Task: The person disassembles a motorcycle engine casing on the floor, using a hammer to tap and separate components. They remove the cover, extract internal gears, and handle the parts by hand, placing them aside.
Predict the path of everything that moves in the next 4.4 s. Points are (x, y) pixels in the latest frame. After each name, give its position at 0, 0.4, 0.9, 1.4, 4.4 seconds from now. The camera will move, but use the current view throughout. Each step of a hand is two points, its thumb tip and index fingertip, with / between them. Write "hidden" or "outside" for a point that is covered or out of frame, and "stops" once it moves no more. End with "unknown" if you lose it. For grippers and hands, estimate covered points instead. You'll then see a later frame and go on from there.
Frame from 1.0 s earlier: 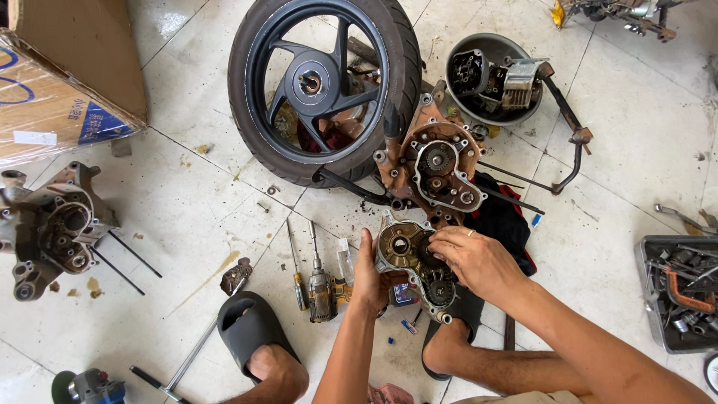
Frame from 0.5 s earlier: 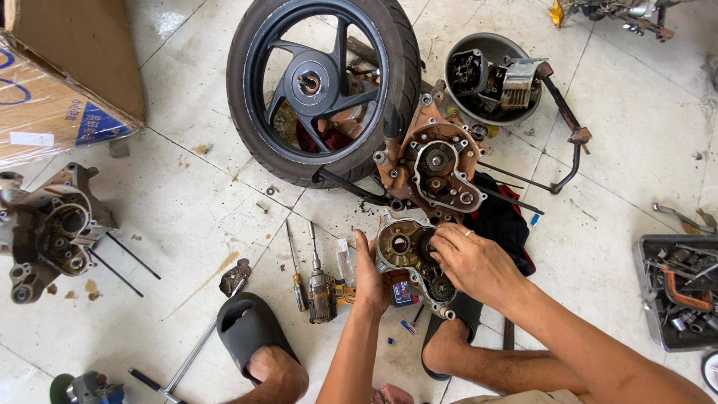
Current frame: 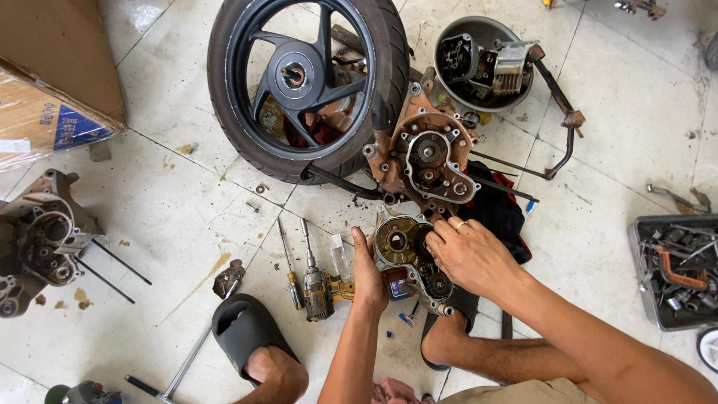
left hand: (357, 233)/(387, 230) (358, 236)/(377, 238) (358, 232)/(373, 234) (338, 241)/(360, 236) (361, 286)/(380, 271)
right hand: (435, 258)/(439, 250) (426, 258)/(433, 256) (424, 237)/(434, 251) (454, 324)/(475, 278) (422, 270)/(450, 250)

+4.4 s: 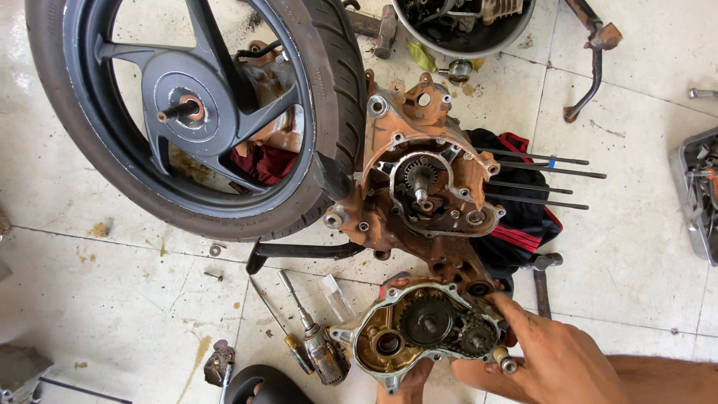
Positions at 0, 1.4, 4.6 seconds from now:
silver gearbox cover with gears: (420, 331) (440, 319) (395, 330)
left hand: outside/(401, 366) (380, 323)/(416, 282) (345, 375)/(341, 323)
right hand: (459, 369)/(485, 305) (503, 392)/(481, 320) (560, 336)/(558, 306)

